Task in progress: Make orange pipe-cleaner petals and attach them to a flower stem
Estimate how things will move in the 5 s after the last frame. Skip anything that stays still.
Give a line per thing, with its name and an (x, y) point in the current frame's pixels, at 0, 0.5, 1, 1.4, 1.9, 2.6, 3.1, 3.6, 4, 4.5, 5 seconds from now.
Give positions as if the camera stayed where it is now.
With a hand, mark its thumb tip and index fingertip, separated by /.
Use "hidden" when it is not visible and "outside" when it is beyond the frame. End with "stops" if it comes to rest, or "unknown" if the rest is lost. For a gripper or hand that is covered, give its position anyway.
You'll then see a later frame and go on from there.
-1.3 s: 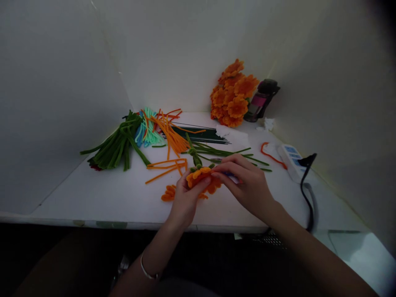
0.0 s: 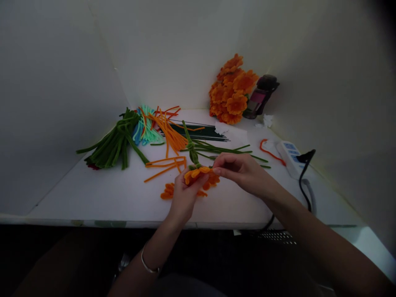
left hand: (209, 173)/(205, 170) (207, 176)/(203, 171) (209, 178)/(205, 172) (205, 174)/(201, 169) (202, 174)/(197, 166) (203, 173)/(195, 166) (206, 172)/(200, 168) (210, 176)/(204, 169) stops
right hand: (211, 170)/(214, 174) (211, 170)/(213, 174) (210, 170)/(213, 175) (211, 165)/(209, 168) (214, 174)/(211, 173) (215, 173)/(211, 173) (214, 171)/(213, 178) (213, 174)/(212, 176) (215, 174)/(217, 184) (213, 171)/(214, 177) (213, 170)/(215, 178)

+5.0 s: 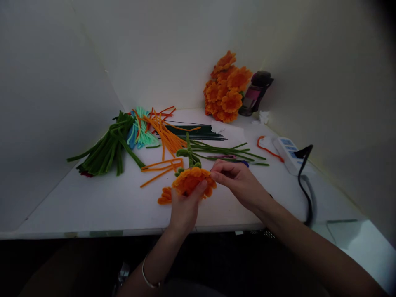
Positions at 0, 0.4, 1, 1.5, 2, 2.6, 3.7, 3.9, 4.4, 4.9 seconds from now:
orange pipe-cleaner flower with green stem: (194, 177) (192, 177) (189, 173) (201, 173) (196, 173) (199, 175) (202, 178) (202, 177) (200, 170) (200, 173)
left hand: (206, 178)/(200, 174) (205, 178)/(198, 174) (187, 169)/(191, 164) (206, 183)/(199, 168) (209, 175)/(203, 169) (207, 177)/(204, 170) (210, 181)/(205, 175) (207, 179)/(203, 174) (201, 169)/(202, 164) (214, 178)/(208, 170)
right hand: (209, 173)/(212, 181) (208, 172)/(211, 179) (215, 171)/(214, 167) (217, 167)/(215, 167) (210, 170)/(207, 170) (210, 165)/(211, 173) (210, 171)/(217, 175) (206, 168)/(213, 174) (217, 175)/(216, 173) (215, 175)/(213, 171)

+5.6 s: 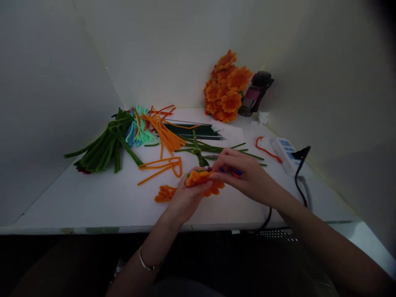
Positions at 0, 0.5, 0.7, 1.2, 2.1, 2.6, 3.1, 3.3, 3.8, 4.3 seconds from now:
left hand: (215, 183)/(208, 174) (213, 179)/(211, 169) (214, 179)/(211, 171) (216, 180)/(211, 173) (216, 187)/(211, 178) (217, 189)/(213, 181) (211, 183)/(205, 168) (207, 179)/(203, 170) (196, 169)/(200, 163) (206, 173)/(204, 164)
right hand: (211, 175)/(216, 178) (215, 173)/(214, 173) (214, 169)/(215, 173) (213, 170)/(214, 171) (213, 176)/(216, 180) (213, 178)/(219, 180) (211, 167)/(217, 173) (214, 164)/(207, 166) (212, 171)/(211, 168) (215, 170)/(210, 162)

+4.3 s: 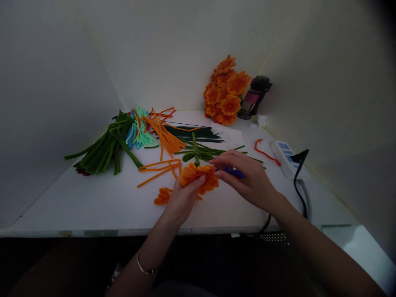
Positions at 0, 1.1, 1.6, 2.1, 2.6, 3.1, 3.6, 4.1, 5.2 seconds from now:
left hand: (206, 176)/(203, 167) (203, 171)/(209, 164) (204, 173)/(197, 166) (203, 171)/(201, 167) (206, 174)/(202, 170) (203, 172)/(200, 166) (199, 170)/(204, 165) (206, 176)/(198, 166) (204, 172)/(201, 163)
right hand: (214, 173)/(210, 165) (217, 170)/(212, 158) (219, 168)/(215, 166) (217, 169)/(214, 164) (213, 168)/(207, 165) (213, 170)/(211, 158) (218, 168)/(211, 163) (219, 163)/(213, 163) (224, 165)/(218, 164)

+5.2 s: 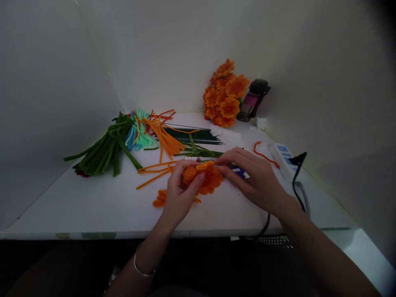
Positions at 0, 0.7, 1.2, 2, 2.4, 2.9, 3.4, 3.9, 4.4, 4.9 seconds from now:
orange pipe-cleaner flower with green stem: (203, 175) (203, 179) (205, 181) (207, 180) (207, 182) (207, 181) (206, 180) (203, 173) (203, 177) (204, 179)
left hand: (203, 174)/(200, 166) (212, 180)/(214, 173) (213, 181)/(215, 178) (213, 181)/(213, 177) (213, 182)/(213, 182) (214, 186)/(202, 168) (212, 182)/(203, 168) (204, 174)/(192, 162) (210, 179)/(209, 171) (211, 179)/(211, 173)
right hand: (222, 167)/(217, 166) (216, 171)/(214, 180) (211, 176)/(217, 177) (209, 171)/(216, 176) (206, 173)/(220, 179) (205, 171)/(215, 177) (205, 169)/(214, 177) (215, 171)/(213, 169) (217, 176)/(211, 178) (214, 175)/(214, 176)

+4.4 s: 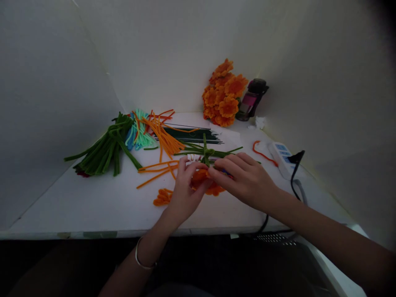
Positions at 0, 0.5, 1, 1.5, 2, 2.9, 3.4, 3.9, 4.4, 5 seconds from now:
orange pipe-cleaner flower with green stem: (203, 175) (204, 177) (204, 176) (203, 173) (204, 176) (206, 175) (204, 175) (203, 173) (200, 169) (189, 157)
left hand: (210, 178)/(209, 170) (211, 177)/(211, 171) (212, 178)/(212, 171) (209, 174)/(211, 171) (211, 175)/(213, 174) (211, 175)/(211, 176) (208, 174)/(209, 174) (204, 171)/(201, 168) (199, 169)/(190, 156) (175, 152)/(174, 145)
right hand: (217, 174)/(211, 176) (213, 173)/(214, 174) (216, 172)/(215, 173) (216, 176)/(213, 175) (214, 171)/(213, 174) (211, 168)/(214, 174) (211, 166)/(212, 168) (217, 159)/(213, 159) (209, 171)/(207, 159) (213, 158)/(207, 148)

